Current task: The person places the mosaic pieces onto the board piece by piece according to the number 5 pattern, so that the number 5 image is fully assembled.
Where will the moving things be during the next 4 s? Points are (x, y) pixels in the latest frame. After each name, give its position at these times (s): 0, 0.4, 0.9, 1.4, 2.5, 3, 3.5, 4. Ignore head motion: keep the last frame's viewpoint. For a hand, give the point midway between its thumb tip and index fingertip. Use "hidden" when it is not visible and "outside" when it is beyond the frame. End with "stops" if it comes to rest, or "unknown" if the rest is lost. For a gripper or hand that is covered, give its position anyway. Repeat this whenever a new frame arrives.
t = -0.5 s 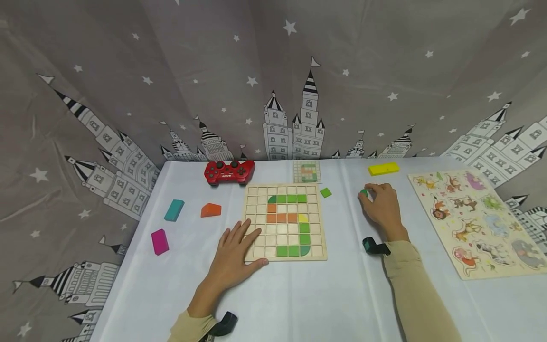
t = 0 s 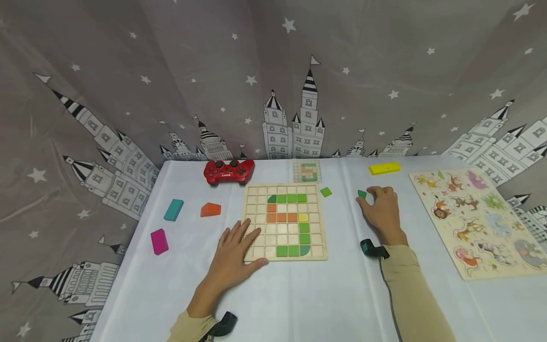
teal rounded mosaic tile: (362, 194) (355, 198) (308, 220) (270, 250) stops
right hand: (354, 194) (346, 200) (298, 223) (260, 251) (261, 249) (262, 249) (263, 250) (299, 204)

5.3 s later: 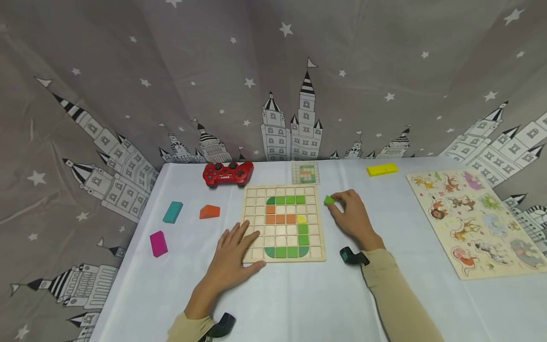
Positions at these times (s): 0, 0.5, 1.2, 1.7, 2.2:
light green square mosaic tile: (329, 200) (291, 220) (269, 241) stops
right hand: (318, 201) (282, 221) (259, 240) stops

